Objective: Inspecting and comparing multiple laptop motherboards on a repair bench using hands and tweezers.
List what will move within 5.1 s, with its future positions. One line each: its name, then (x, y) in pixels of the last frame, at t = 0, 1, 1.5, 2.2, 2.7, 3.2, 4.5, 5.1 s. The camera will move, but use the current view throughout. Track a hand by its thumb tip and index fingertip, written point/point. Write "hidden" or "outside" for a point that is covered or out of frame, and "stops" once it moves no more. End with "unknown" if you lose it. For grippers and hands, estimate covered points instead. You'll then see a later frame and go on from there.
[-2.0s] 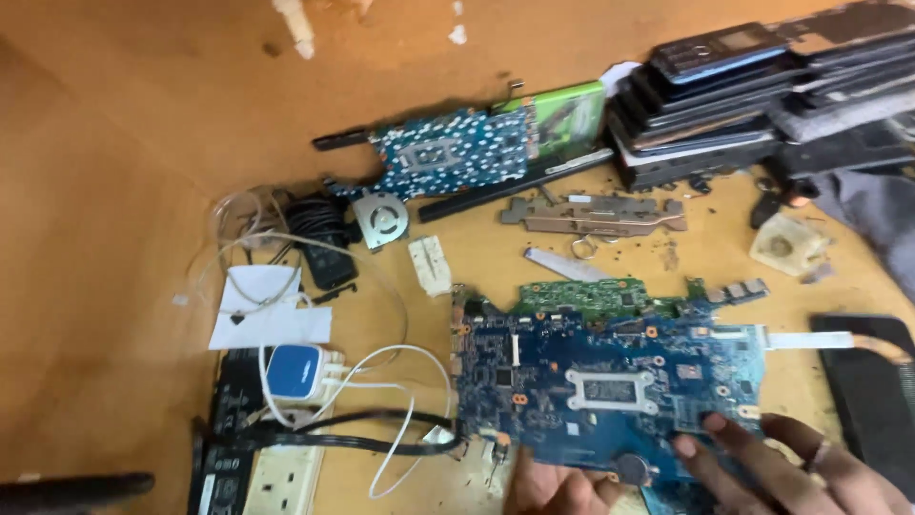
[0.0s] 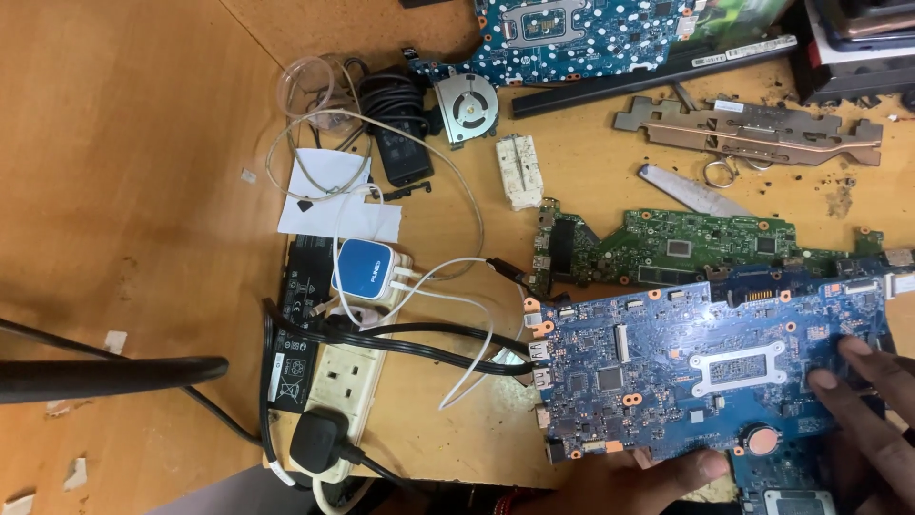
blue laptop motherboard with heat pipe and RAM: (722, 372) (650, 350) (634, 353) (645, 350) (630, 354) (634, 351) (668, 361) (660, 357)
black tweezers: hidden outside (852, 449) (875, 430) (882, 458) outside outside outside
silver coin cell battery: (761, 441) (712, 421) (697, 426) (737, 412) (702, 423) (708, 423) (723, 433) (721, 432)
left hand: outside/(706, 438) (653, 426)/(641, 419) (650, 440)/(584, 475) (656, 438)/(643, 454) (645, 463)/(598, 470) (658, 436)/(581, 471) (710, 442)/(668, 373) (697, 492)/(682, 414)

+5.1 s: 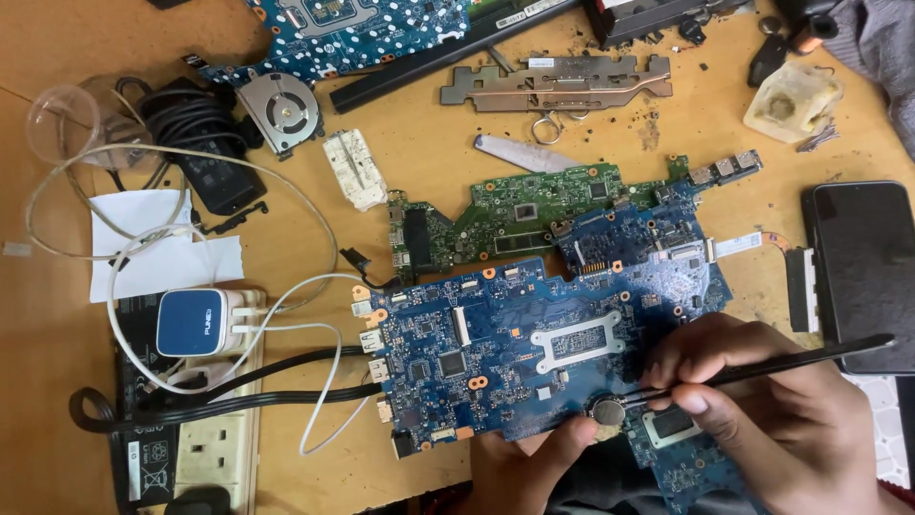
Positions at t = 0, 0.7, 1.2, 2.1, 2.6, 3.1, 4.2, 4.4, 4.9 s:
blue laptop motherboard with heat pipe and RAM: (550, 343) (546, 341) (549, 340) (552, 343) (555, 346) (553, 343) (642, 224) (699, 160) (612, 194)
black tweezers: (761, 368) (775, 415) (773, 425) (681, 497) (687, 507) (695, 508) outside outside (871, 341)
left hand: (607, 467)/(580, 394) (564, 412)/(522, 353) (571, 414)/(531, 357) (563, 440)/(530, 350) (568, 457)/(533, 351) (572, 458)/(541, 388) (612, 481)/(547, 356) (612, 462)/(531, 335) (587, 435)/(546, 352)
right hand: (686, 395)/(689, 381) (705, 419)/(708, 403) (692, 422)/(697, 403) (651, 456)/(622, 413) (625, 438)/(626, 411) (638, 466)/(619, 407) outside outside (747, 271)/(737, 292)

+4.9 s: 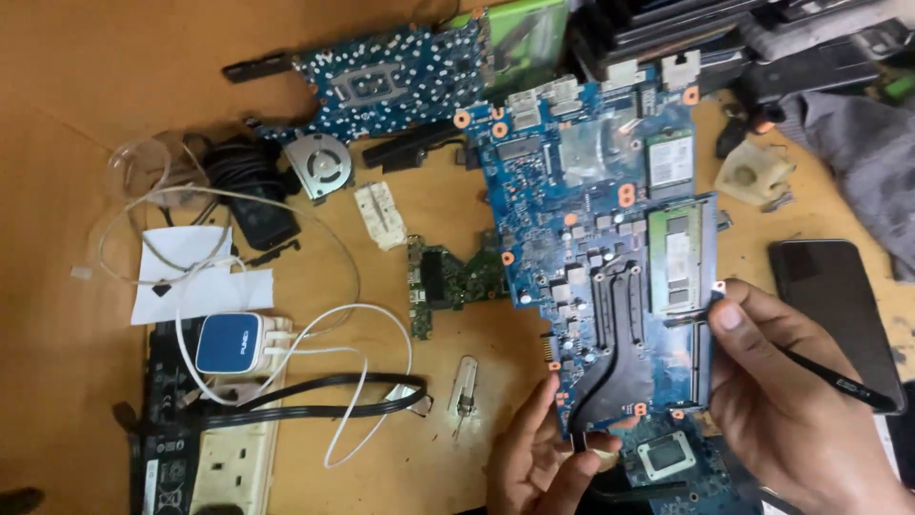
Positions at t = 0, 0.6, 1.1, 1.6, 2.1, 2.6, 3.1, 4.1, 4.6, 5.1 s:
blue laptop motherboard with heat pipe and RAM: (600, 243) (600, 236) (602, 232) (604, 234) (477, 241) (456, 245) (462, 234) (572, 242) (572, 232) (577, 232)
bare L-shaped blue laptop motherboard: (665, 443) (665, 443) (665, 443) (665, 443) (665, 443) (665, 443) (654, 351) (867, 279) (883, 282) (891, 281)
black tweezers: (818, 369) (817, 367) (809, 366) (809, 366) (841, 395) outside hidden hidden hidden hidden
left hand: (583, 454)/(545, 380) (581, 444)/(549, 370) (586, 447)/(555, 375) (589, 448)/(560, 383) (548, 422)/(488, 355) (532, 411)/(468, 356) (532, 408)/(467, 352) (556, 433)/(525, 379) (562, 435)/(530, 375) (563, 436)/(532, 377)
right hand: (715, 310)/(708, 327) (720, 310)/(676, 291) (719, 314)/(692, 283) (719, 313)/(694, 278) (802, 328)/(767, 313) (756, 457)/(756, 459) (721, 480)/(716, 485) (809, 453)/(833, 452) (813, 458)/(834, 457) (812, 456)/(825, 456)

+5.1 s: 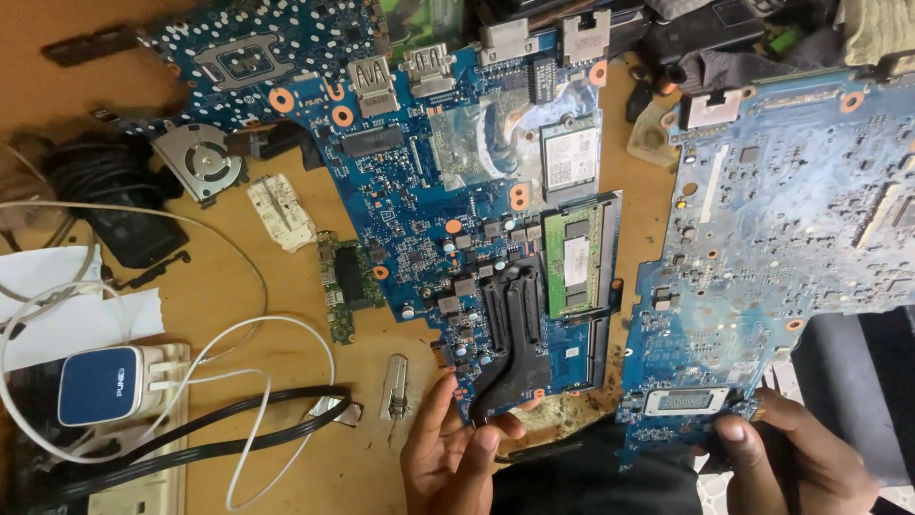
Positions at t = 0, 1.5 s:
blue laptop motherboard with heat pipe and RAM: (483, 217) (512, 222)

